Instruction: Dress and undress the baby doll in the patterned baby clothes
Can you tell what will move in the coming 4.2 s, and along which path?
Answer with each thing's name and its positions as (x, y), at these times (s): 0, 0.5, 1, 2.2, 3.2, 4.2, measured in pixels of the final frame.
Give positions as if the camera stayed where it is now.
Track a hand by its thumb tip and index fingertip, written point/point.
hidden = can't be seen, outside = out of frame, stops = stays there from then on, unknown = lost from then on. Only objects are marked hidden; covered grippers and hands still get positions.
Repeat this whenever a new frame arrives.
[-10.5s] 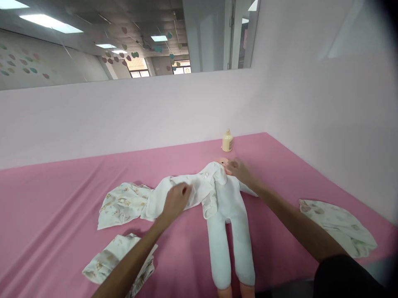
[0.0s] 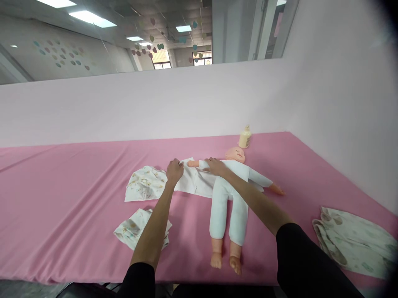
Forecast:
white patterned baby shirt: (198, 182) (198, 184) (198, 187) (196, 184) (214, 175) (219, 169)
right hand: (203, 169)/(206, 163) (206, 171)/(206, 166) (199, 175)/(199, 169) (200, 163)/(203, 164) (221, 158)/(217, 156) (273, 182)/(267, 177)

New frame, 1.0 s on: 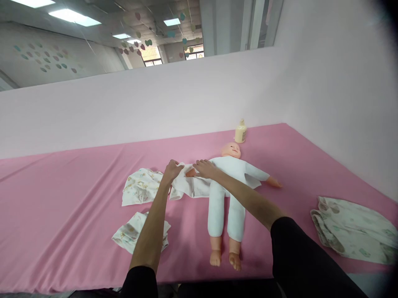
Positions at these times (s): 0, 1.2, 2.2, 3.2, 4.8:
white patterned baby shirt: (196, 185) (193, 183) (210, 173) (215, 166) (246, 180)
left hand: (184, 166)/(179, 165) (213, 175)/(213, 170) (227, 189)/(235, 181) (250, 171)/(255, 166) (241, 166)/(242, 163)
right hand: (196, 174)/(195, 167) (195, 162)/(200, 162) (217, 155)/(213, 153) (270, 176)/(264, 171) (295, 155)/(292, 154)

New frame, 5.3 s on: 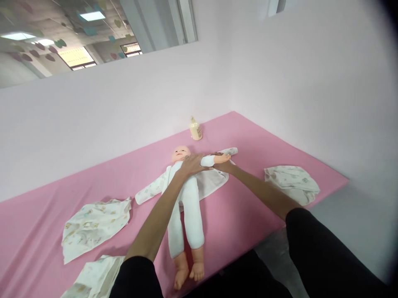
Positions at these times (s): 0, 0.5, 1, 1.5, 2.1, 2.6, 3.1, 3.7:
white patterned baby shirt: (212, 176) (214, 176) (216, 173) (216, 174) (214, 173) (210, 171) (207, 169) (170, 184)
left hand: (212, 168)/(206, 160) (221, 162)/(218, 155) (219, 159)/(214, 159) (219, 161)/(215, 158) (213, 167)/(212, 158) (207, 160)/(206, 157) (177, 183)/(171, 176) (169, 196)/(173, 197)

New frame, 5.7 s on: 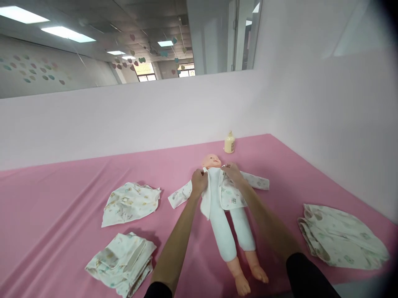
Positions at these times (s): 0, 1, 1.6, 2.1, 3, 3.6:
left hand: (206, 172)/(205, 176) (202, 169)/(204, 170) (211, 169)/(212, 170) (213, 172)/(213, 173) stops

